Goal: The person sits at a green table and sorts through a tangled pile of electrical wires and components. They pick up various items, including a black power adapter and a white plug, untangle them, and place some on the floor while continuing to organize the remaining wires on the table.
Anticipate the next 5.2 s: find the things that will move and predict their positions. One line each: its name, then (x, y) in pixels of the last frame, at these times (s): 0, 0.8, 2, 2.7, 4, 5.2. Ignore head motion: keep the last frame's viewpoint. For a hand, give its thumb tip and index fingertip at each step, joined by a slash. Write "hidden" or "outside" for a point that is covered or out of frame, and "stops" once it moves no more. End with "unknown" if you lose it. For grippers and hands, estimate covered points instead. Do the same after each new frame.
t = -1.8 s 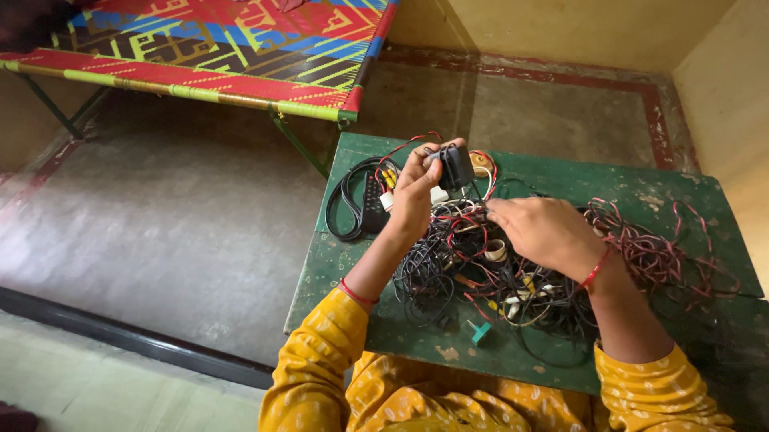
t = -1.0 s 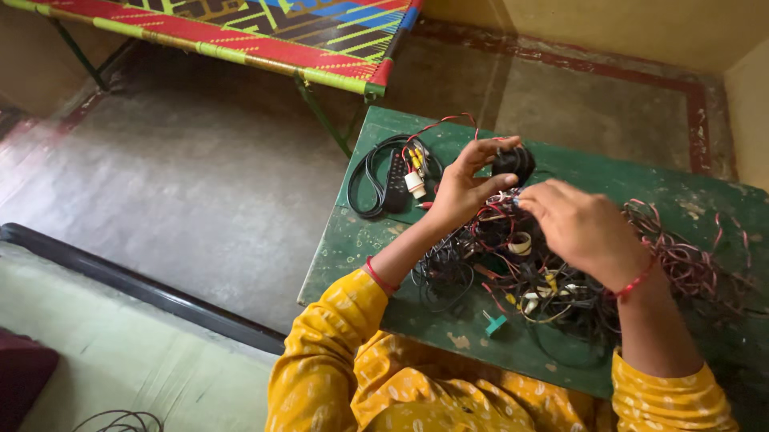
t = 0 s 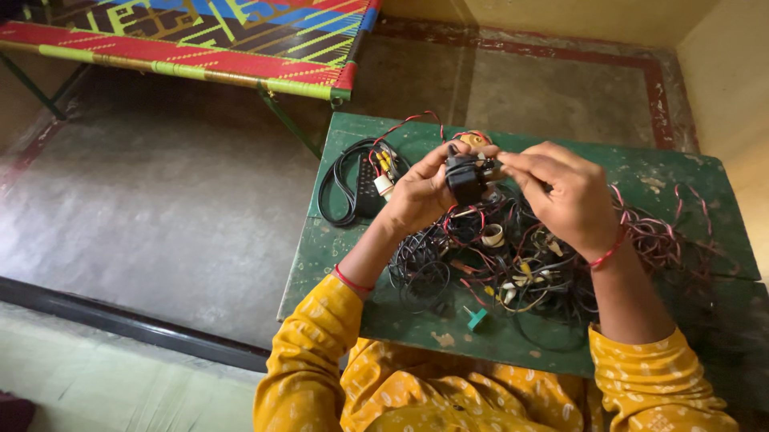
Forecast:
black power adapter with cord: (465, 179) (441, 147) (467, 171) (449, 140) (447, 160) (471, 153)
left hand: (443, 171)/(468, 148) (419, 146)/(429, 118) (446, 164)/(468, 137) (434, 144)/(426, 126) (425, 153)/(447, 126) (472, 167)/(463, 138)
right hand: (512, 170)/(506, 158) (485, 190)/(485, 177) (530, 157)/(514, 142) (473, 205)/(471, 191) (485, 173)/(488, 165) (496, 181)/(495, 170)

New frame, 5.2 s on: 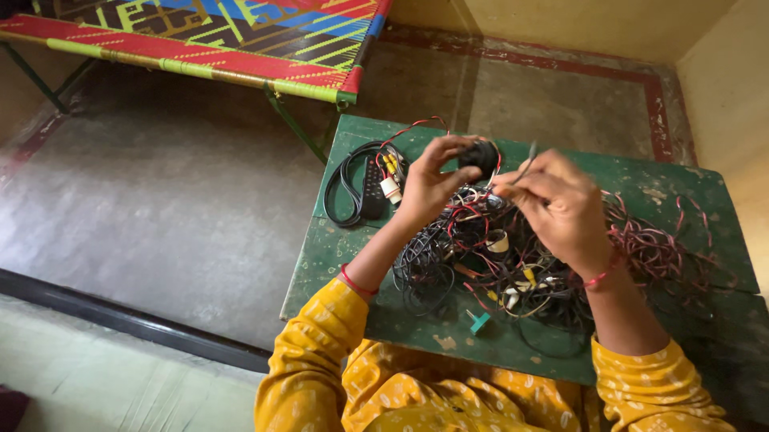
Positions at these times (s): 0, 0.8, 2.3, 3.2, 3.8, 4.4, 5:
black power adapter with cord: (478, 160) (493, 182) (458, 151) (483, 189) (480, 189) (484, 193) (478, 182)
left hand: (477, 174)/(470, 145) (475, 204)/(502, 189) (438, 159)/(457, 133) (475, 213)/(483, 161) (475, 215)/(491, 162) (471, 216)/(477, 175) (463, 199)/(474, 157)
right hand: (502, 187)/(502, 176) (525, 161)/(517, 163) (553, 158)/(537, 160) (517, 184)/(514, 173) (514, 186)/(515, 178) (511, 184)/(507, 169) (534, 200)/(538, 179)

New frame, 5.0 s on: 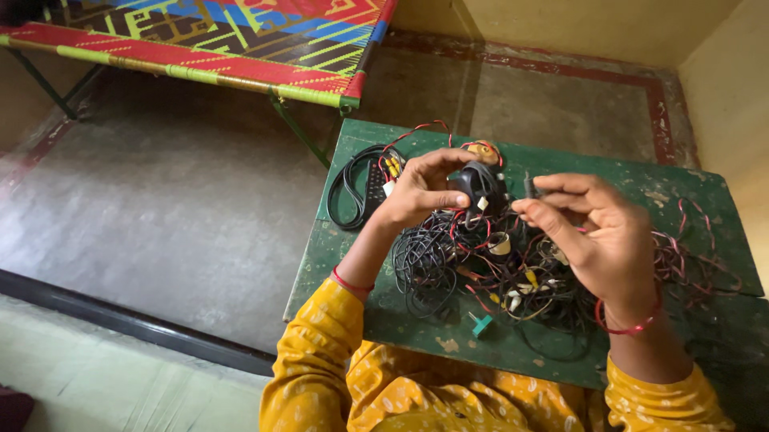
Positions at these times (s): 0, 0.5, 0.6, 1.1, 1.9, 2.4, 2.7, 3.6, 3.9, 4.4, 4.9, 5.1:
black power adapter with cord: (481, 186) (488, 192) (488, 193) (479, 203) (493, 210) (491, 207) (491, 208) (483, 211) (482, 216) (474, 218) (464, 225) (464, 224)
left hand: (465, 202)/(476, 161) (476, 210)/(493, 164) (478, 210)/(492, 164) (470, 207)/(481, 179) (476, 204)/(478, 192) (476, 202)/(473, 187) (477, 199)/(474, 186) (472, 192)/(474, 188) (473, 197)/(474, 190) (471, 193)/(474, 188) (473, 198)/(472, 191) (470, 191)/(469, 198)
right hand: (537, 204)/(540, 183) (510, 191)/(517, 176) (510, 191)/(514, 176) (491, 188)/(488, 174) (495, 194)/(492, 181) (494, 191)/(492, 179) (499, 195)/(495, 183) (498, 193)/(496, 186) (493, 196)/(491, 189) (491, 199)/(493, 190) (479, 211)/(480, 197) (479, 213)/(472, 201)

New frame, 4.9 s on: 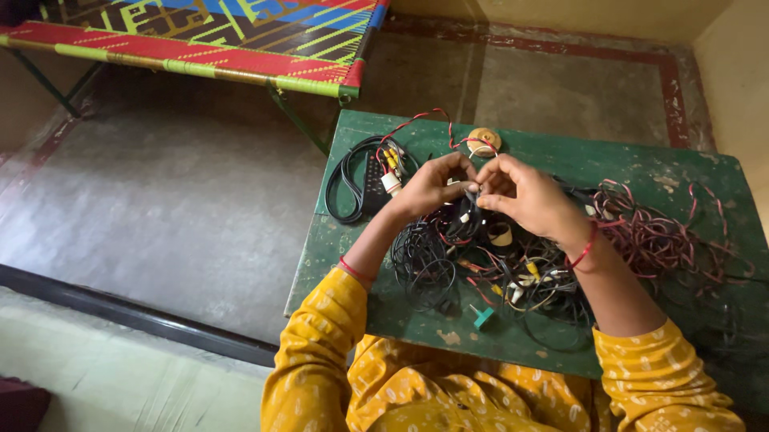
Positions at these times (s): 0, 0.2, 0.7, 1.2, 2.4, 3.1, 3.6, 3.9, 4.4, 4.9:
black power adapter with cord: (465, 216) (465, 214) (458, 214) (468, 203) (470, 191) (473, 163) (481, 152) (478, 159) (521, 153) (554, 136)
left hand: (475, 188)/(473, 181) (471, 180)/(470, 188) (467, 206)/(479, 192) (473, 225)/(480, 190) (474, 204)/(486, 180) (442, 149)/(472, 134) (463, 168)/(460, 140) (455, 159)/(439, 156) (364, 108)/(381, 107) (403, 109)/(406, 108)
right hand: (480, 202)/(481, 187) (480, 204)/(473, 191) (476, 201)/(469, 185) (489, 202)/(488, 190) (496, 182)/(494, 174) (474, 195)/(480, 140) (512, 154)/(502, 136) (489, 186)/(485, 134) (525, 159)/(518, 135) (577, 125)/(555, 117)

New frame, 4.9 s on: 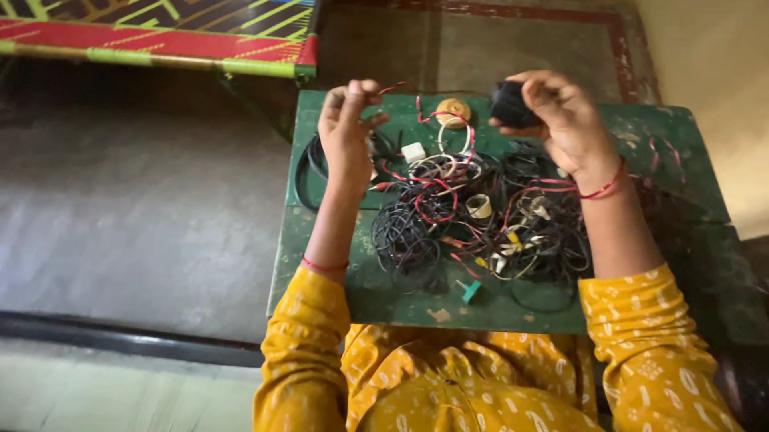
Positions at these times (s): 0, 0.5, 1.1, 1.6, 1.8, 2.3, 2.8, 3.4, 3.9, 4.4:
black power adapter with cord: (515, 104) (448, 133) (384, 109) (388, 111) (401, 115) (427, 135) (429, 139) (428, 128) (422, 151) (424, 169)
tangled pile of wires: (517, 217) (517, 217) (517, 217) (499, 215) (505, 204) (518, 193) (526, 176) (506, 183) (495, 201) (495, 223)
left hand: (358, 90)/(362, 88) (452, 156)/(444, 107) (394, 126)/(377, 89) (400, 124)/(381, 91) (414, 126)/(392, 100) (431, 143)/(419, 119) (434, 150)/(421, 127) (439, 135)/(423, 113) (434, 164)/(420, 132) (435, 181)/(418, 150)
right hand: (537, 90)/(515, 84) (466, 150)/(459, 104) (406, 264)/(386, 210) (448, 198)/(439, 187) (446, 228)/(438, 200) (457, 218)/(450, 204) (464, 207)/(462, 193) (464, 153)/(475, 129) (436, 185)/(463, 141) (435, 205)/(462, 167)

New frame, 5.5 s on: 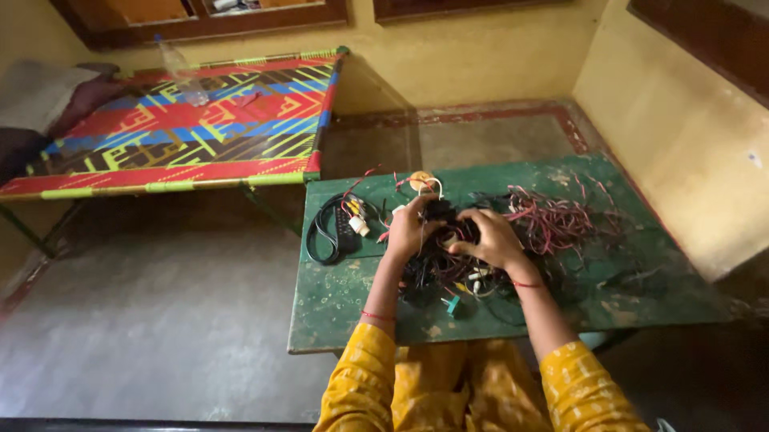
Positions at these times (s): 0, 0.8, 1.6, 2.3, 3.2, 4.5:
black power adapter with cord: (437, 211) (415, 204) (419, 197) (429, 181) (418, 186) (425, 196)
left hand: (444, 222)/(435, 195) (423, 211)/(413, 194) (424, 209)/(413, 181) (430, 195)/(423, 171) (431, 196)/(420, 176) (436, 206)/(429, 186)
right hand: (453, 246)/(461, 221) (473, 205)/(478, 196) (427, 187)/(430, 173) (437, 193)/(436, 170) (467, 160)/(465, 156) (604, 250)/(630, 245)

